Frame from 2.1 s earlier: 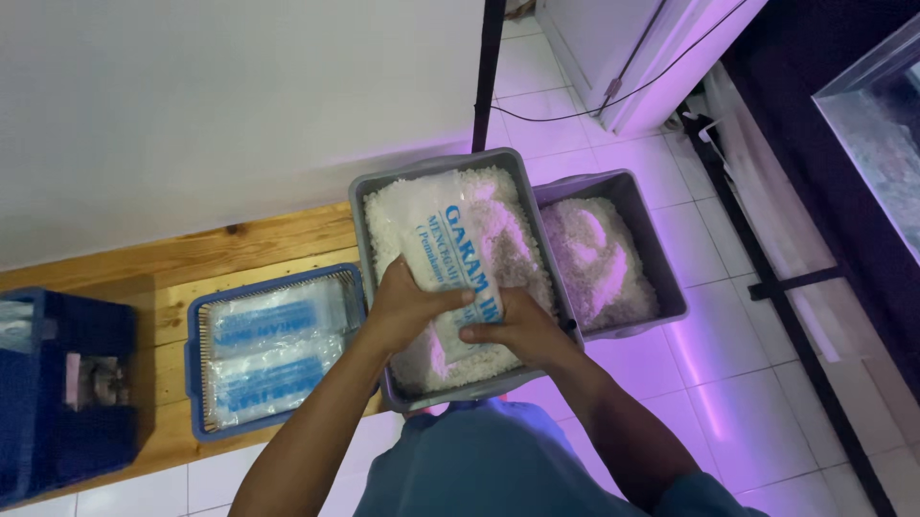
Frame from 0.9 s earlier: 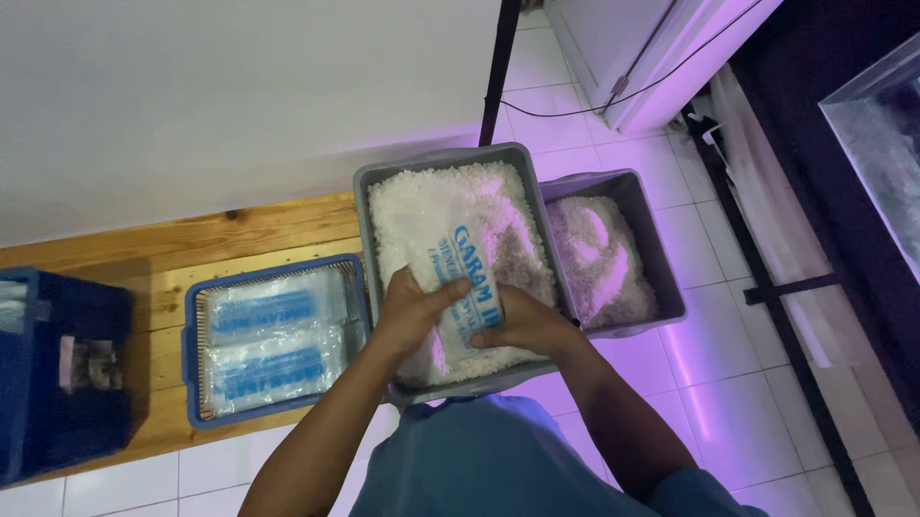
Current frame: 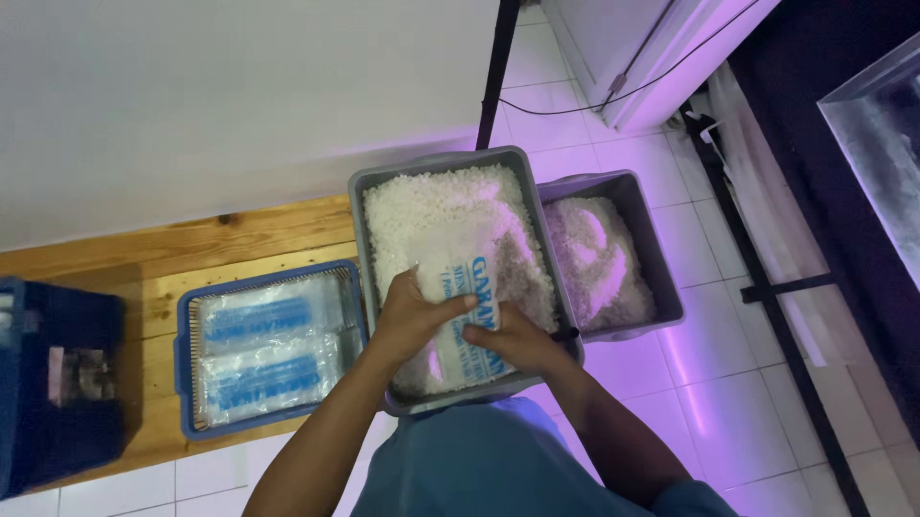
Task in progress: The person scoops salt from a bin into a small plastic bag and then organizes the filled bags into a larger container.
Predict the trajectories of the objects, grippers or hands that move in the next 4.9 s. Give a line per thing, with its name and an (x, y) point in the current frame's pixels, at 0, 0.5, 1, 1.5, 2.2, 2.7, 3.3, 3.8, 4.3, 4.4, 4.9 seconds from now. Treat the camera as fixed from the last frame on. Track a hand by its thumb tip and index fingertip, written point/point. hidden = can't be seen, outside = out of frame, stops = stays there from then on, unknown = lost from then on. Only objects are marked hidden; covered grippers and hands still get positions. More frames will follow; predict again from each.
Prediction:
filled salt bag with blue print: (463, 309) (463, 326) (468, 341) (471, 342) (480, 317) (461, 324) (469, 331) (452, 322) (443, 326) (442, 326) (388, 345)
left hand: (479, 302)/(473, 274) (464, 267)/(462, 267) (470, 293)/(466, 286) (472, 294)/(467, 284) (489, 349)/(463, 261) (479, 351)/(466, 300) (475, 356)/(471, 325) (468, 343)/(464, 311) (456, 361)/(456, 321) (455, 372)/(455, 325) (410, 370)/(416, 348)
right hand: (463, 324)/(450, 321) (460, 328)/(450, 328) (460, 338)/(452, 345) (461, 340)/(455, 347) (475, 364)/(478, 329) (494, 331)/(489, 295) (465, 296)/(462, 289) (474, 289)/(476, 284) (464, 292)/(474, 295) (460, 287)/(466, 294) (383, 314)/(387, 305)

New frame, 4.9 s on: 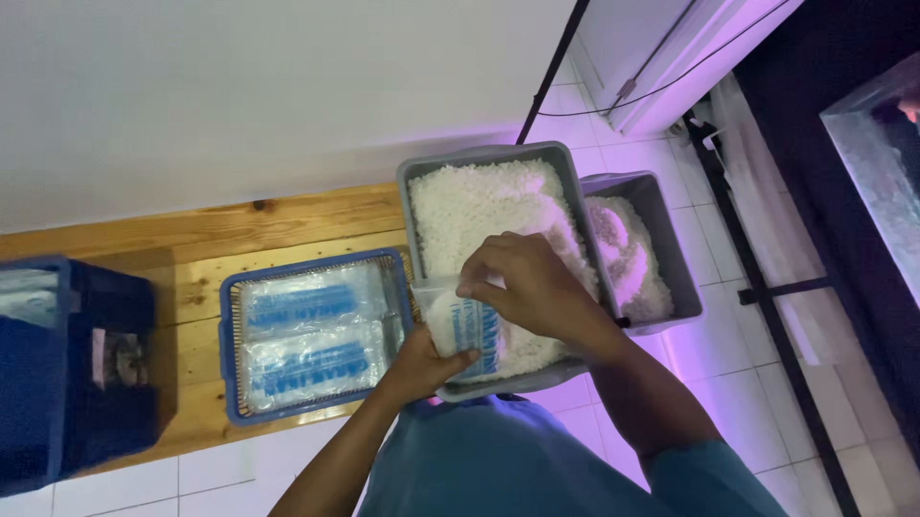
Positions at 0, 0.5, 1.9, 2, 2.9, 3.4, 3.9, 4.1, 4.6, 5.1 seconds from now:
filled salt bag with blue print: (461, 325) (411, 332) (407, 337) (404, 335) (224, 368) (190, 377) (173, 374) (132, 376) outside outside
left hand: (476, 351)/(481, 330) (437, 357)/(435, 330) (426, 360)/(426, 336) (426, 357)/(424, 335) (277, 389)/(262, 384) (257, 394)/(255, 377) (247, 392)/(248, 369) (215, 398)/(216, 372) (68, 427)/(69, 400) outside
right hand: (465, 293)/(470, 283) (412, 300)/(421, 282) (402, 314)/(406, 301) (396, 308)/(400, 298) (234, 340)/(244, 333) (139, 357)/(147, 348) (121, 342)/(136, 338) (91, 330)/(114, 332) outside outside

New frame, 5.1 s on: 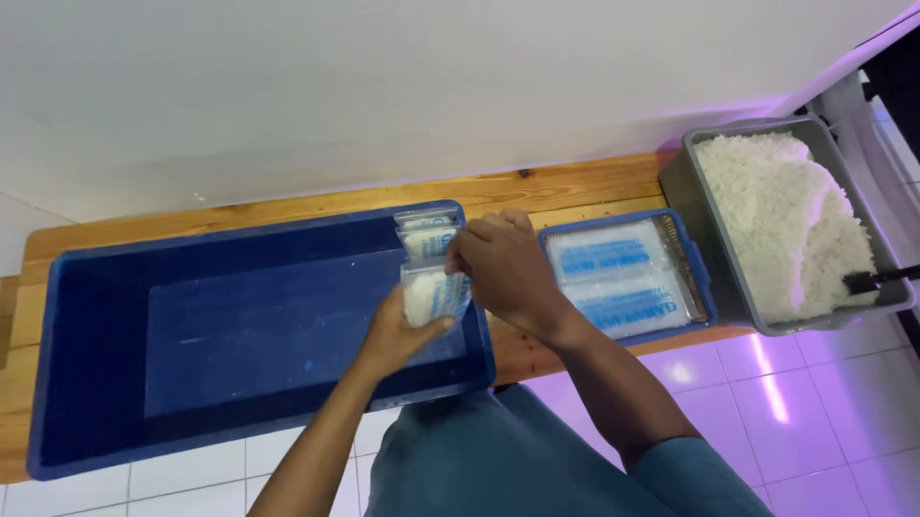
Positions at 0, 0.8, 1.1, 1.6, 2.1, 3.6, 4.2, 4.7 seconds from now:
filled salt bag with blue print: (433, 294) (426, 270) (431, 269) (438, 267) (438, 267) (438, 267) (438, 267) hidden
clear plastic bag with blue print: (625, 307) (625, 307) (625, 307) (625, 307) (610, 309) (828, 273) (900, 266) (871, 272)
left hand: (452, 324)/(433, 287) (438, 289)/(415, 276) (436, 291)/(405, 277) (526, 342)/(521, 340) (627, 336)/(622, 329) (806, 301)/(823, 236) (862, 294)/(884, 244) (852, 299)/(842, 246)
right hand: (447, 263)/(459, 265) (435, 257)/(440, 251) (446, 248)/(453, 245) (567, 314)/(566, 313) (658, 297)/(675, 284) (816, 271)/(812, 255) (885, 265)/(873, 256) (851, 298)/(847, 265)

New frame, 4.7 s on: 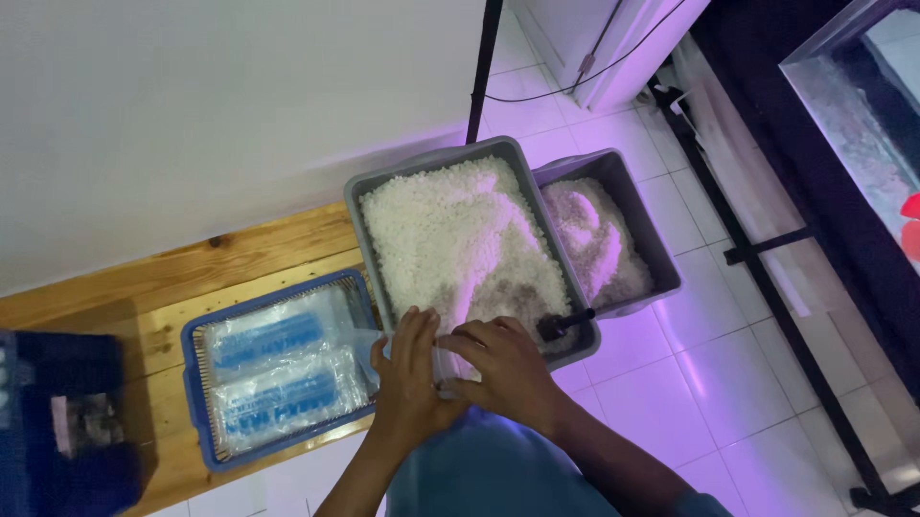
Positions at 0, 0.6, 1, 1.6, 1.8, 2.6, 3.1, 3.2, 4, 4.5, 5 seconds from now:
clear plastic bag with blue print: (443, 359) (432, 342) (437, 335) (394, 355) (383, 355) (400, 345) (473, 311) (483, 306) (470, 302) (452, 316) (476, 307)
small black-handled scoop: (562, 323) (552, 329) (551, 327) (555, 286) (546, 271) (523, 335) (537, 288) (542, 276) (539, 261) (505, 326) (531, 272)
left hand: (463, 378)/(436, 321) (463, 346)/(430, 311) (467, 331)/(433, 304) (447, 349)/(380, 314) (438, 346)/(375, 312) (448, 339)/(397, 308) (504, 327)/(461, 282) (506, 322)/(471, 281) (497, 322)/(451, 279) (497, 339)/(447, 284) (501, 328)/(460, 281)
right hand: (446, 383)/(440, 344) (552, 315)/(551, 299) (563, 323)/(561, 309) (580, 286)/(578, 281) (582, 268)/(569, 259) (539, 336)/(539, 329) (567, 286)/(558, 272) (576, 270)/(565, 257) (585, 259)/(575, 239) (518, 327)/(521, 318) (572, 269)/(559, 252)

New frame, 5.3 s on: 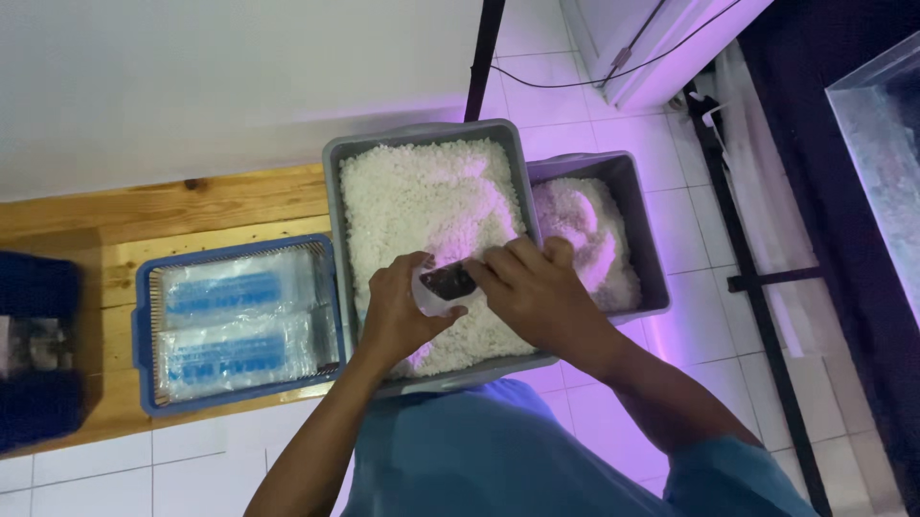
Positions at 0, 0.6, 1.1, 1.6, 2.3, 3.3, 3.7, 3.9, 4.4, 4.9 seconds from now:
small black-handled scoop: (453, 280) (473, 320) (506, 263) (505, 265) (480, 288) (495, 265) (478, 279) (495, 276) (461, 276) (512, 262)
right hand: (487, 280)/(472, 265) (506, 314)/(505, 300) (545, 269)/(536, 248) (540, 277)/(544, 254) (498, 296)/(500, 287) (540, 266)/(531, 252) (499, 290)/(496, 275) (512, 283)/(512, 270) (492, 281)/(484, 267) (535, 262)/(535, 253)

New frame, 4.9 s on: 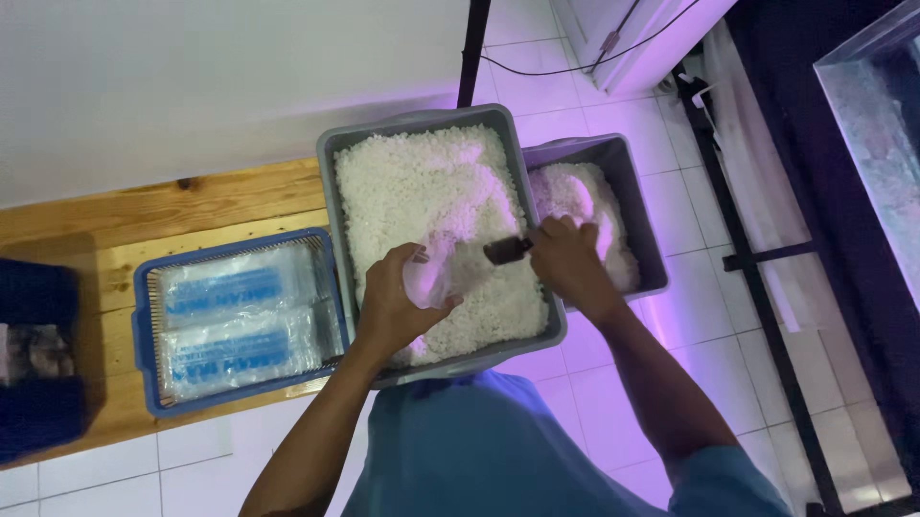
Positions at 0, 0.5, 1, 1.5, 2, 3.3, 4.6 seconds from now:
small black-handled scoop: (510, 248) (502, 263) (443, 270) (508, 262) (505, 275) (466, 307) (513, 298)
right hand: (533, 247)/(533, 238) (531, 268)/(527, 252) (478, 272)/(464, 258) (534, 264)/(530, 252) (532, 281)/(529, 265) (483, 311)/(484, 296) (534, 294)/(534, 287)

